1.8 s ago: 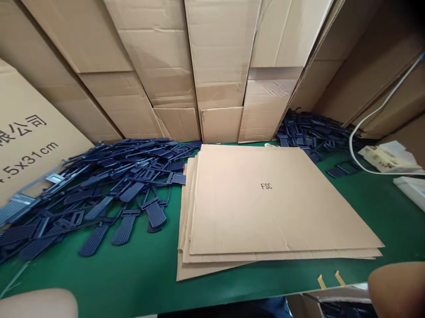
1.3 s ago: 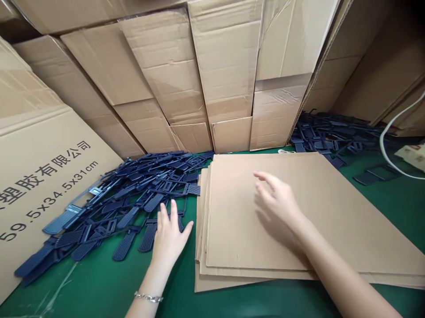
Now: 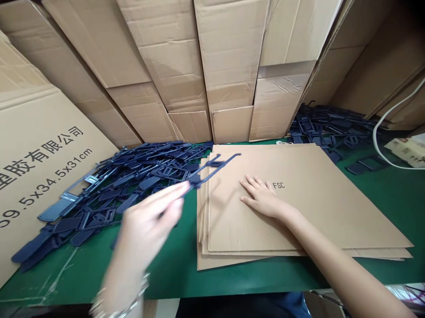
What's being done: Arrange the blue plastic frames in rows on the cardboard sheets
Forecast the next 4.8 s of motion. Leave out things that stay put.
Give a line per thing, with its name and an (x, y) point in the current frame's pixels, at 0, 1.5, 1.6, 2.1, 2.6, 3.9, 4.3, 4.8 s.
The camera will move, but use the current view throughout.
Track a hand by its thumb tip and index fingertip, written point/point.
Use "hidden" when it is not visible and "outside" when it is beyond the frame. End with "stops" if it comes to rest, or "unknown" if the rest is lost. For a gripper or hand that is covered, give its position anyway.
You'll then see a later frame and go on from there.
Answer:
blue plastic frame with ribbed pedal: (196, 180) (218, 177) (218, 177) (220, 177) stops
blue plastic frame with ribbed pedal: hidden (199, 129) (226, 124) (242, 180) (234, 175) stops
blue plastic frame with ribbed pedal: hidden hidden hidden hidden hidden (280, 189) (281, 195) (257, 176)
left hand: (194, 196)/(200, 183) (225, 197)/(223, 184) (226, 198)/(224, 185) (225, 199)/(227, 184) (225, 199)/(227, 183) (282, 196)/(283, 195) (213, 167)/(219, 157) (166, 176)/(169, 164)
right hand: (242, 197)/(240, 182) (208, 128)/(209, 128) (228, 123)/(228, 125) (239, 181)/(241, 170) (229, 172)/(235, 160) (274, 209)/(281, 180) (277, 208)/(273, 192) (253, 186)/(248, 174)

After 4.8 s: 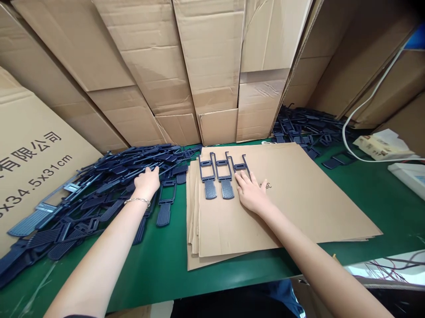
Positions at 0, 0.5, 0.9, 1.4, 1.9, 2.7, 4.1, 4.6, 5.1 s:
blue plastic frame with ribbed pedal: (151, 170) (140, 173) (195, 177) (270, 182) (264, 179) (258, 175) stops
blue plastic frame with ribbed pedal: hidden hidden hidden hidden hidden hidden (122, 139) (155, 163) (229, 198)
blue plastic frame with ribbed pedal: hidden hidden hidden hidden hidden hidden (128, 132) (172, 169) (251, 246)
blue plastic frame with ribbed pedal: hidden hidden hidden hidden hidden hidden (121, 142) (151, 175) (224, 231)
blue plastic frame with ribbed pedal: hidden hidden hidden hidden hidden hidden (123, 144) (156, 176) (229, 224)
left hand: (154, 180)/(158, 168) (132, 181)/(142, 172) (201, 182)/(202, 173) (204, 196)/(211, 189) (165, 190)/(161, 180) (173, 158)/(171, 148) (132, 134)/(122, 124) (163, 182)/(176, 176) (240, 264)/(253, 262)
right hand: (240, 185)/(235, 173) (235, 176)/(232, 167) (205, 206)/(213, 174) (276, 190)/(275, 188) (259, 182)/(260, 174) (266, 204)/(270, 180) (283, 268)/(278, 249) (290, 259)/(284, 243) (248, 217)/(243, 199)

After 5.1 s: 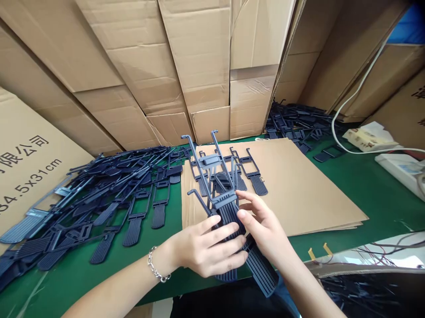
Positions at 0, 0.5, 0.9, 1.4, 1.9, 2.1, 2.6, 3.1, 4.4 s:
blue plastic frame with ribbed pedal: (221, 194) (234, 186) (293, 180) (285, 176) (269, 169) stops
blue plastic frame with ribbed pedal: (244, 240) (246, 230) (240, 219) (176, 191) (155, 187) (155, 187) (154, 186) (156, 186) (198, 201)
blue plastic frame with ribbed pedal: (218, 228) (226, 221) (220, 213) (160, 196) (144, 192) (144, 192) (144, 192) (146, 192) (170, 204)
blue plastic frame with ribbed pedal: (222, 221) (227, 212) (222, 202) (164, 195) (147, 194) (148, 195) (148, 194) (149, 194) (182, 203)
left hand: (234, 259)/(246, 255) (242, 245)/(253, 238) (232, 239)/(242, 236) (171, 204)/(182, 201) (154, 203)/(162, 194) (155, 203)/(162, 195) (155, 202)/(162, 193) (155, 203)/(162, 194) (195, 215)/(204, 214)
right hand: (239, 212)/(236, 196) (229, 200)/(237, 195) (271, 183)/(275, 180) (282, 182)/(292, 171) (266, 173)/(273, 166) (264, 172)/(272, 165) (227, 185)/(227, 169) (198, 205)/(202, 184) (217, 198)/(208, 207)

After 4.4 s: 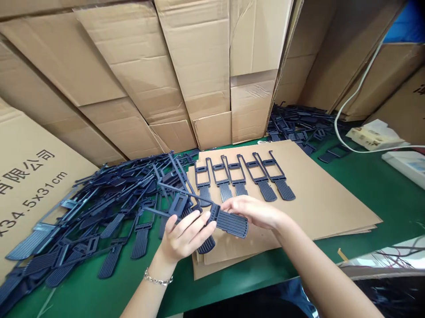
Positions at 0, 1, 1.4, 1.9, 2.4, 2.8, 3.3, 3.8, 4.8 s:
blue plastic frame with ribbed pedal: (207, 210) (304, 177) (294, 171) (290, 170) (291, 169) (290, 170) (296, 171) stops
blue plastic frame with ribbed pedal: (178, 214) (176, 200) (172, 196) (167, 196) (167, 196) (169, 200) (203, 206) (222, 225) (306, 264)
blue plastic frame with ribbed pedal: (191, 212) (182, 206) (176, 202) (172, 201) (172, 201) (174, 204) (219, 217) (264, 218) (384, 276)
left hand: (203, 225)/(213, 223) (188, 210)/(197, 205) (182, 207)/(190, 205) (179, 207)/(187, 205) (180, 206)/(186, 203) (181, 209)/(189, 203) (225, 228)/(234, 227) (228, 265)/(243, 256) (224, 200)/(220, 182)
right hand: (226, 206)/(217, 215) (299, 180)/(307, 170) (295, 175)/(297, 164) (291, 172)/(294, 162) (289, 170)/(297, 160) (293, 172)/(296, 160) (261, 182)/(253, 184) (263, 198)/(258, 212) (327, 246)/(318, 250)

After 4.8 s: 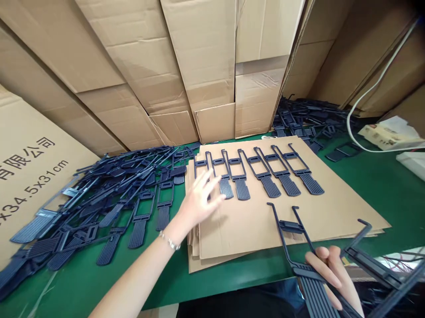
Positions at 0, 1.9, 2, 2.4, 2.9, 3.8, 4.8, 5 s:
blue plastic frame with ribbed pedal: (304, 265) (252, 267) (241, 261) (163, 267) (152, 258) (159, 257) (170, 257) (171, 259)
blue plastic frame with ribbed pedal: (388, 284) hidden (315, 293) (313, 194) (315, 189) (290, 198) (274, 205) (273, 206)
left hand: (222, 196)/(219, 177) (248, 255)/(252, 232) (242, 247)/(246, 240) (179, 231)/(181, 223) (165, 231)/(157, 227) (173, 230)/(166, 226) (180, 230)/(177, 227) (181, 229)/(178, 228)

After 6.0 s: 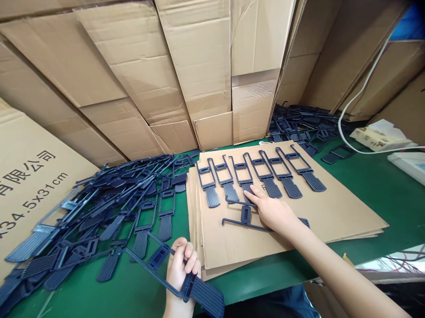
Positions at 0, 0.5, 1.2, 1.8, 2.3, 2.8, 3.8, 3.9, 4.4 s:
blue plastic frame with ribbed pedal: (179, 276) (180, 277) (183, 279) (179, 275) (174, 272) (173, 283) (187, 273) (168, 282) (177, 267)
blue plastic frame with ribbed pedal: (263, 218) (240, 212) (233, 213) (214, 210) (208, 211) (223, 215) (224, 228) (222, 232) (223, 235)
left hand: (185, 241)/(183, 241) (187, 243)/(185, 243) (190, 244)/(188, 244) (187, 241)/(185, 241) (182, 239)/(180, 238) (192, 242)/(204, 228) (210, 247)/(213, 242) (193, 245)/(201, 228) (191, 229)/(183, 216)
right hand: (264, 207)/(246, 192) (242, 202)/(222, 192) (235, 204)/(219, 192) (219, 205)/(204, 193) (214, 209)/(207, 189) (216, 202)/(212, 187) (229, 268)/(234, 292) (230, 272)/(238, 297) (228, 267)/(234, 293)

